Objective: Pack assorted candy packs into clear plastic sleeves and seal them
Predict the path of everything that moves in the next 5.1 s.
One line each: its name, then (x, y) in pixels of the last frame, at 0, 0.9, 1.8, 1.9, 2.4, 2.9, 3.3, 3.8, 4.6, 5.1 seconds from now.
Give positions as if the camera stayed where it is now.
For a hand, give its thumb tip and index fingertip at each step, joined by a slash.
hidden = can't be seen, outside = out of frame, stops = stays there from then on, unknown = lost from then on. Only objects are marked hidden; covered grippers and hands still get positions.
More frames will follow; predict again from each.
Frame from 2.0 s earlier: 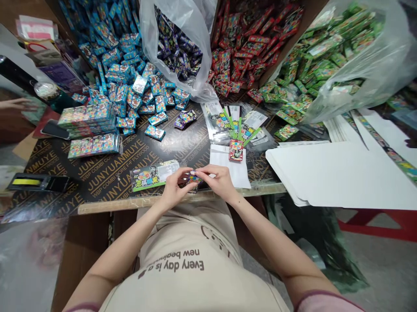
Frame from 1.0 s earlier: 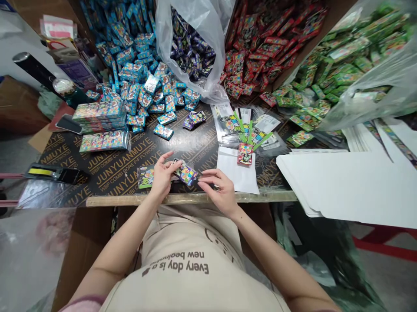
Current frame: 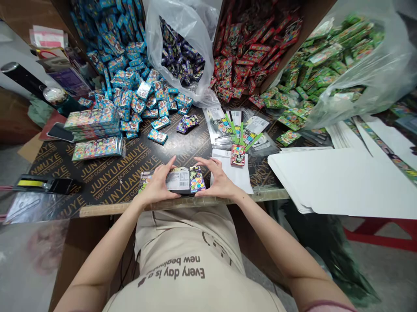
clear sleeve with printed card: (169, 180) (176, 171) (176, 172) (176, 173) (155, 171) (177, 168) (179, 175) (179, 176) (179, 173) (177, 168)
red candy pack: hidden hidden (222, 94) (229, 93) (185, 169) (208, 166) (206, 172) (208, 171) (209, 170) (198, 162)
fanned pile of printed sleeves: (240, 132) (241, 129) (231, 132) stops
left hand: (178, 193)/(175, 156) (191, 180)/(187, 159) (189, 179)/(188, 158) (189, 180)/(188, 158) (185, 163)/(181, 153) (187, 178)/(181, 155) (183, 187)/(179, 153) (183, 187)/(174, 151) (184, 186)/(173, 149) (185, 182)/(171, 147)
right hand: (193, 197)/(193, 159) (211, 135)/(219, 123) (224, 95)/(227, 89) (229, 91)/(230, 88) (189, 178)/(191, 156) (205, 175)/(206, 156) (204, 186)/(206, 157) (205, 190)/(208, 155) (206, 184)/(208, 159) (200, 181)/(212, 145)

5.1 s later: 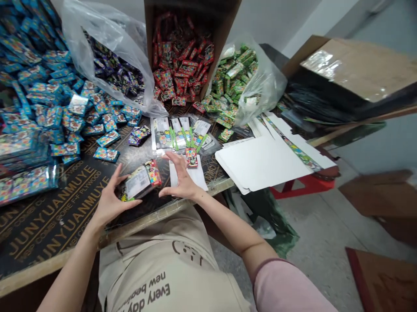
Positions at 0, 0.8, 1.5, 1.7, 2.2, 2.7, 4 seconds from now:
clear sleeve with printed card: (134, 185) (125, 194) (100, 210) (100, 210) (117, 195) (121, 203) (121, 188)
red candy pack: (153, 173) (143, 182) (142, 183) (142, 183) (141, 183) hidden hidden
green candy pack: (225, 135) (226, 135) (143, 193) (141, 200) (155, 174) (155, 172) hidden
left hand: (142, 198)/(121, 164) (133, 199)/(124, 176) (146, 187)/(140, 198) (138, 189)/(139, 197) (135, 203)/(119, 172) (139, 204)/(127, 179) (130, 176)/(117, 160)
right hand: (155, 194)/(160, 155) (221, 137)/(230, 123) (153, 188)/(148, 178) (146, 211)/(136, 183) (147, 176)/(147, 165) (144, 187)/(146, 184) (145, 158)/(149, 144)

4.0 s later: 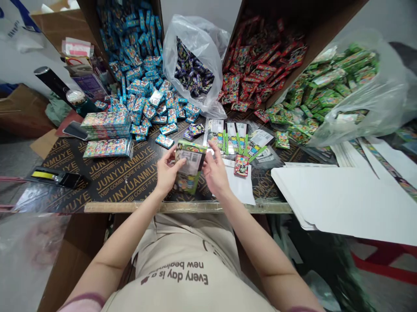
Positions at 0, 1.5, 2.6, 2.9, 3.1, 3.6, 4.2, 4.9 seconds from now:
clear sleeve with printed card: (188, 168) (200, 177) (205, 180) (208, 180) (209, 181) (202, 180) (194, 184) (188, 178)
red candy pack: (241, 166) (241, 166) (244, 167) (244, 171) (244, 172) (243, 174) stops
left hand: (189, 162)/(179, 146) (194, 159)/(191, 161) (199, 167)/(206, 166) (199, 165)/(206, 164) (198, 166)/(206, 165) (199, 165)/(201, 164) (193, 168)/(195, 170) (178, 161)/(182, 155)
right hand: (208, 150)/(210, 140) (204, 157)/(205, 158) (241, 175)/(243, 156) (239, 164)/(240, 158) (233, 161)/(232, 162) (234, 161)/(234, 163) (195, 164)/(202, 165) (225, 151)/(225, 146)

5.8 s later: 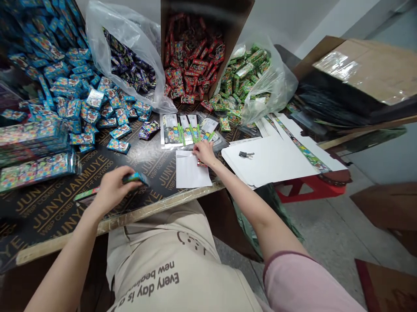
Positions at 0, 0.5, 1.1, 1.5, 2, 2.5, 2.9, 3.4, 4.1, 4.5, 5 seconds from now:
clear sleeve with printed card: (121, 185) (135, 184) (130, 187) (130, 187) (121, 192) (120, 191) (134, 182) (29, 172) (25, 167) stops
clear sleeve with printed card: hidden hidden hidden hidden hidden (167, 128) (167, 128) (167, 128) (167, 128) (167, 127) (163, 136)
white sticker sheet: (192, 170) (189, 170) (179, 169) stops
left hand: (138, 181)/(133, 175) (135, 164)/(135, 159) (136, 166)/(133, 169) (137, 175)/(141, 172) (133, 177)/(133, 179) (139, 173)/(133, 178) (139, 180)/(133, 169) (51, 178)/(60, 169) (121, 188)/(115, 174) (135, 194)/(132, 180) (142, 190)/(118, 166)
right hand: (194, 151)/(193, 153) (189, 144)/(189, 142) (145, 160)/(148, 151) (153, 157)/(151, 153) (126, 174)/(138, 170) (129, 173)/(140, 169) (141, 152)/(141, 144) (151, 175)/(148, 165) (165, 147)/(170, 136) (162, 138)/(173, 123) (171, 133)/(171, 131)

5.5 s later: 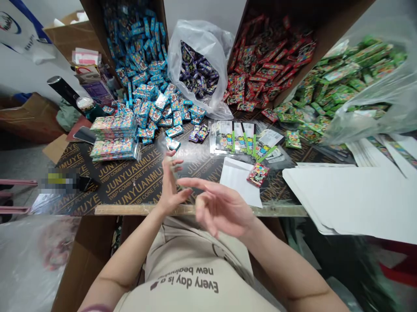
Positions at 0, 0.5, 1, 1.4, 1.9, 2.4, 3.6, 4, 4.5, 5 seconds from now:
clear sleeve with printed card: (184, 192) (189, 202) (195, 207) (194, 198) (191, 187) (207, 166) (208, 183) (206, 183) (204, 189) (206, 187)
left hand: (191, 184)/(185, 158) (192, 191)/(207, 189) (200, 194)/(208, 191) (192, 185)/(198, 185) (185, 173)/(182, 188) (199, 186)/(196, 175) (190, 161)/(195, 164) (201, 171)/(202, 168) (202, 180)/(197, 177) (196, 190)/(205, 189)
right hand: (201, 182)/(181, 180) (198, 187)/(207, 181) (203, 188)/(203, 179) (201, 175)/(198, 176) (195, 194)/(192, 187) (206, 187)/(210, 185) (227, 157)/(215, 162) (216, 167)/(217, 164) (209, 176)/(208, 175) (221, 193)/(213, 181)

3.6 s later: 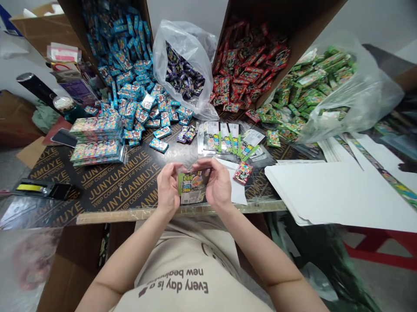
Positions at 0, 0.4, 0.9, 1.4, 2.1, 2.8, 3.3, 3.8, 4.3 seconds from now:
clear sleeve with printed card: (193, 185) (190, 186) (188, 192) (190, 189) (144, 179) (144, 179) (154, 180) (157, 180) (157, 181)
blue candy pack: (158, 146) (158, 146) (158, 146) (158, 146) (157, 144) (174, 178) (182, 179) stops
left hand: (176, 163)/(181, 166) (186, 173)/(187, 170) (187, 182)/(182, 179) (182, 193)/(190, 191) (125, 185)/(118, 179) (179, 177)/(181, 180) (168, 191)/(167, 162) (168, 191)/(169, 163) (169, 193)/(170, 165)
right hand: (211, 158)/(200, 163) (201, 168)/(203, 165) (194, 178)/(193, 177) (206, 194)/(198, 182) (162, 152)/(163, 138) (181, 190)/(177, 165) (185, 189)/(180, 169) (185, 193)/(180, 174) (184, 196)/(181, 168)

